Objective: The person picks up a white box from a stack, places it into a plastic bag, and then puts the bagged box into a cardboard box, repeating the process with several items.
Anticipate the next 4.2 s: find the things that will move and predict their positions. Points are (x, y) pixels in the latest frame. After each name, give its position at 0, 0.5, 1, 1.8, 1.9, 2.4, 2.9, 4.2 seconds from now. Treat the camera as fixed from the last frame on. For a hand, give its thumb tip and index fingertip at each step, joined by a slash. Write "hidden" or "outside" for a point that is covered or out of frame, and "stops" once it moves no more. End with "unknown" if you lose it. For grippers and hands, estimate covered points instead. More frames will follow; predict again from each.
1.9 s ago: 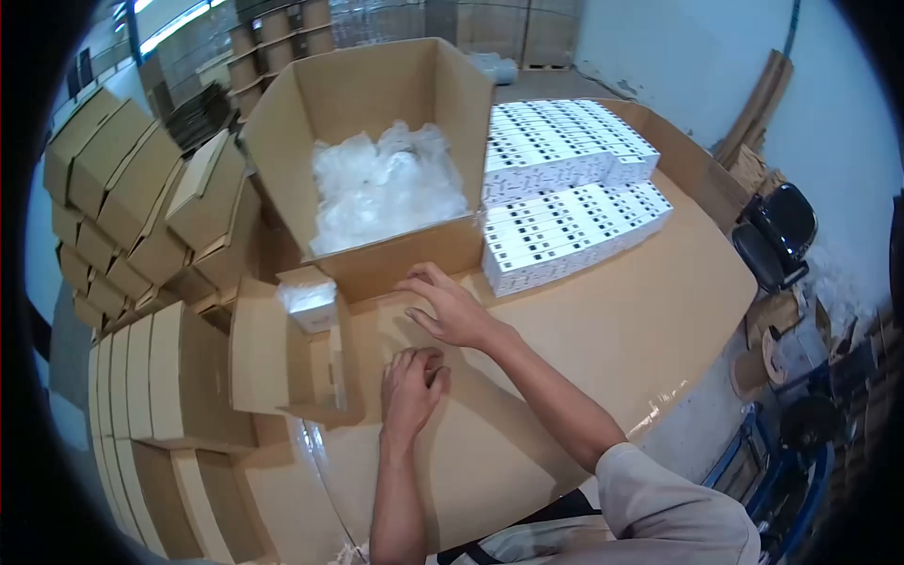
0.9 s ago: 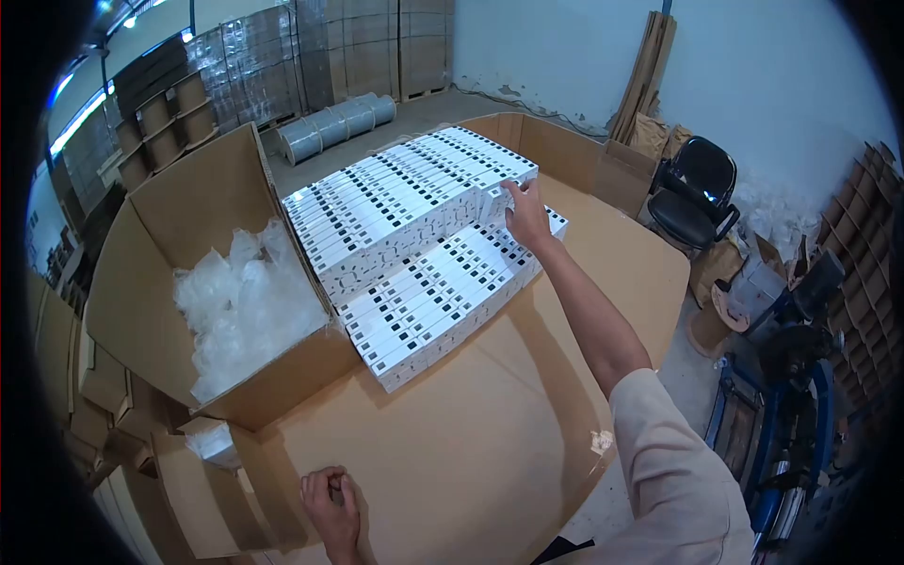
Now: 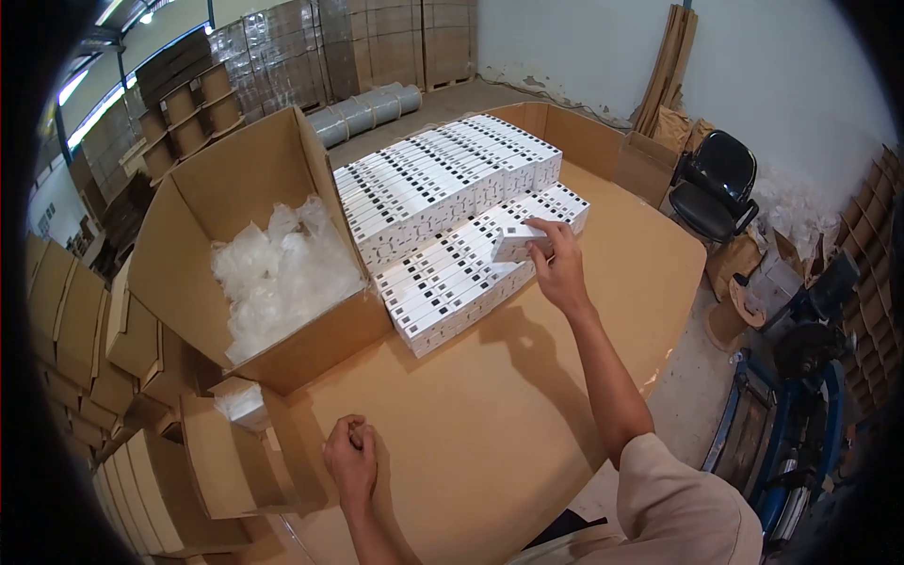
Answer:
small white box with red logo: (517, 243) (422, 354) (351, 403) stops
left hand: (368, 430)/(361, 426) (368, 428)/(360, 419) (333, 416)/(335, 409) (349, 424)/(333, 409) (349, 425)/(334, 410) (336, 428)/(309, 412) (280, 299)/(269, 295) (373, 435)/(367, 419)
right hand: (530, 245)/(530, 224) (438, 355)/(440, 332) (375, 405)/(369, 390) (385, 401)/(389, 387) (385, 402)/(390, 388) (397, 400)/(390, 379) (398, 400)/(389, 377) (411, 406)/(404, 397)

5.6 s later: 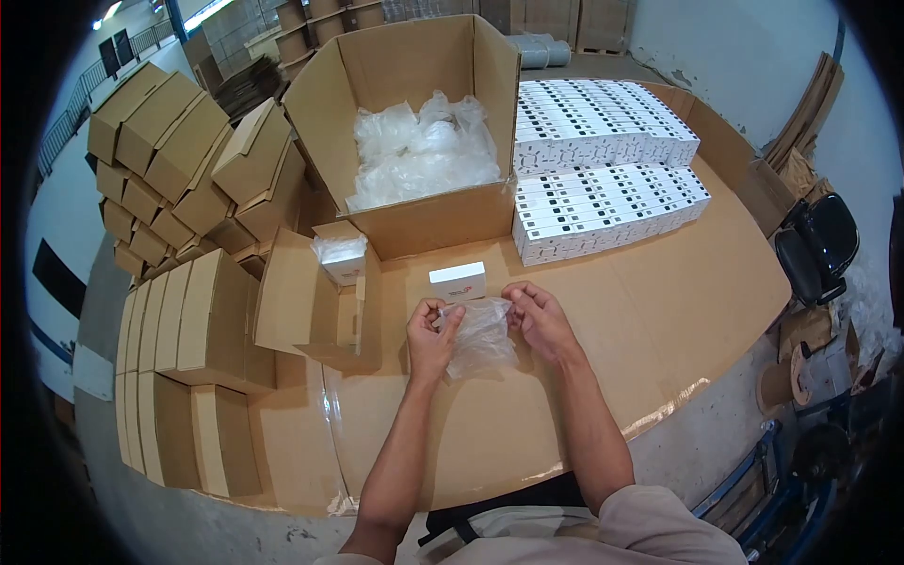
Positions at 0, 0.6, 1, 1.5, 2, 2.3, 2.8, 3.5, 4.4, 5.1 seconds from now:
clear plastic bag: (477, 336) (478, 330) (476, 330) (469, 330) (469, 319) (470, 322) (478, 321) (474, 327) (474, 337) (476, 346)
left hand: (460, 308)/(449, 308) (447, 304)/(445, 302) (446, 307)/(435, 297) (441, 304)/(429, 300) (438, 305)/(446, 313) (439, 305)/(444, 316) (441, 319)/(445, 299) (447, 307)/(458, 316) (433, 305)/(440, 318) (449, 309)/(449, 322)
right hand: (511, 295)/(508, 296) (512, 287)/(509, 291) (500, 303)/(509, 287) (492, 307)/(492, 309) (503, 298)/(500, 294) (491, 299)/(492, 303) (510, 292)/(506, 305) (495, 301)/(497, 311) (501, 306)/(497, 296) (491, 313)/(498, 317)

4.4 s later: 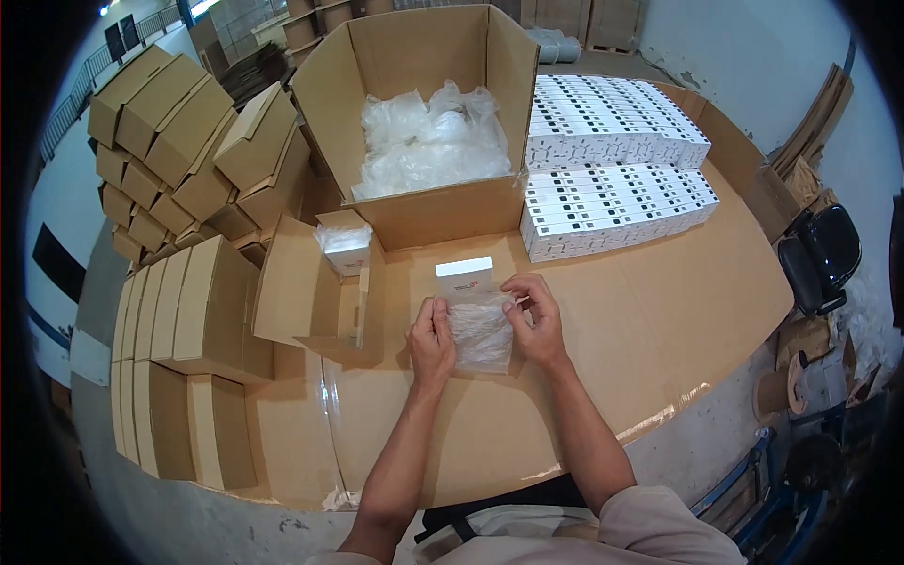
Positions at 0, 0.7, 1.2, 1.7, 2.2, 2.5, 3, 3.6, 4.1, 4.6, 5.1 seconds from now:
small white box with red logo: (463, 274) (463, 274) (463, 274) (463, 274) (463, 272) (472, 265) (490, 237) (472, 267) (470, 275) (469, 283) (454, 281)
clear plastic bag: (480, 333) (482, 343) (479, 347) (476, 345) (466, 320) (468, 320) (470, 322) (467, 324) (469, 328) (466, 330) (461, 325)
left hand: (439, 299)/(445, 312) (455, 304)/(455, 317) (491, 332)/(467, 307) (484, 338)/(471, 312) (475, 329)/(452, 306) (475, 331)/(453, 309) (477, 328)/(459, 307) (472, 322)/(449, 301) (475, 324)/(454, 300) (454, 302)/(452, 299) (432, 289)/(441, 293)
right hand: (509, 303)/(505, 293) (499, 309)/(505, 314) (479, 323)/(481, 312) (458, 299)/(461, 303) (488, 278)/(481, 255) (489, 272)/(489, 253) (518, 253)/(527, 243) (503, 268)/(512, 258) (498, 271)/(506, 260) (494, 272)/(500, 264) (476, 306)/(475, 257)

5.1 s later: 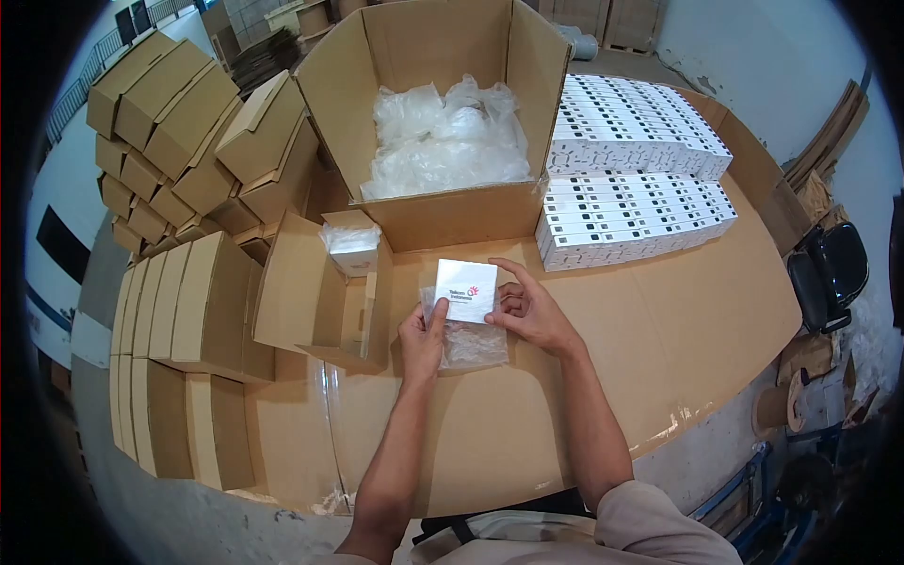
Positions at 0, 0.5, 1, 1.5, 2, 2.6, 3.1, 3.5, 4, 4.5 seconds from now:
small white box with red logo: (466, 291) (468, 297) (469, 320) (472, 324) (470, 313) (472, 320) (471, 320) (472, 321) (474, 321) (480, 310)
clear plastic bag: (470, 336) (471, 334) (472, 327) (470, 318) (466, 307) (468, 316) (467, 315) (465, 315) (467, 317) (474, 307)
left hand: (442, 298)/(451, 301) (425, 297)/(442, 294) (430, 294)/(444, 281) (423, 295)/(444, 281) (433, 295)/(435, 275) (453, 305)/(447, 309) (448, 300)/(438, 311) (448, 301)/(437, 311) (448, 301)/(431, 294) (471, 319)/(467, 304)
right hand: (488, 318)/(489, 266) (492, 311)/(492, 270) (494, 305)/(491, 290) (498, 297)/(498, 294) (483, 310)/(485, 278) (492, 304)/(500, 309) (500, 303)/(500, 295) (481, 325)/(472, 305) (486, 324)/(485, 311) (491, 311)/(490, 296)

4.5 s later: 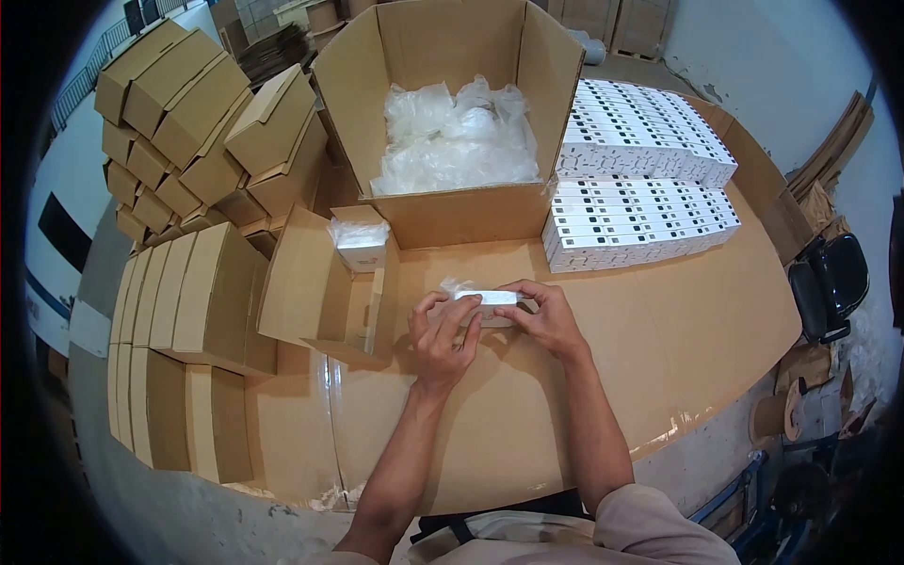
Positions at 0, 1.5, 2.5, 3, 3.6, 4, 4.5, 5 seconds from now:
small white box with red logo: (487, 308) (358, 229) (354, 257) stops
clear plastic bag: (482, 305) (352, 226) (350, 253) (355, 254) stops
small white box with red logo: hidden hidden hidden hidden hidden (717, 171) (707, 165) (699, 169)
left hand: (478, 317)/(475, 302) (453, 446)/(435, 407) (449, 443)/(433, 405) (456, 430)/(441, 395) (490, 315)/(482, 282) (488, 304)/(480, 275) stops
right hand: (498, 310)/(497, 295) (395, 237)/(388, 219) (372, 257)/(366, 248) (375, 257)/(373, 255) (629, 229)/(624, 208) (715, 186)/(724, 162) (708, 178)/(707, 158) (710, 175)/(707, 160)

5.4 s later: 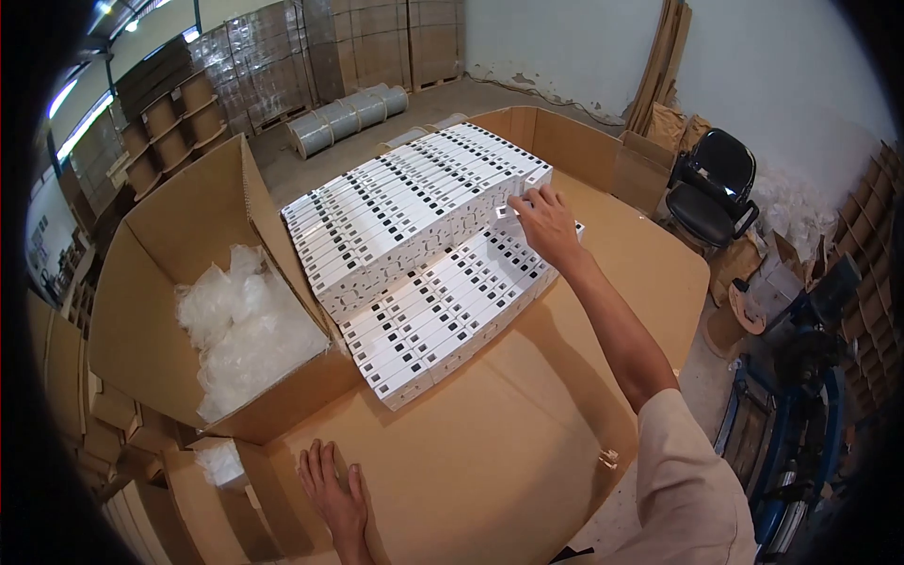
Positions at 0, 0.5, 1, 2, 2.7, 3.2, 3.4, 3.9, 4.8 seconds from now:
small white box with red logo: (511, 220) (475, 290) (359, 419) (329, 453) stops
clear plastic bag: hidden hidden hidden hidden hidden hidden (236, 359) (204, 356) (380, 503)
left hand: (353, 472)/(330, 450) (352, 471)/(330, 450) (327, 475)/(321, 461) (319, 470)/(304, 452) (298, 479)/(271, 461) (228, 357)/(217, 359) (221, 351)/(216, 358) (172, 361)/(184, 362) (338, 499)/(346, 499)
right hand: (528, 216)/(513, 202) (492, 285)/(480, 263) (372, 410)/(350, 390) (356, 452)/(357, 435) (367, 452)/(352, 424) (371, 445)/(359, 418) (368, 444)/(357, 418) (376, 442)/(367, 422) (385, 468)/(390, 479)

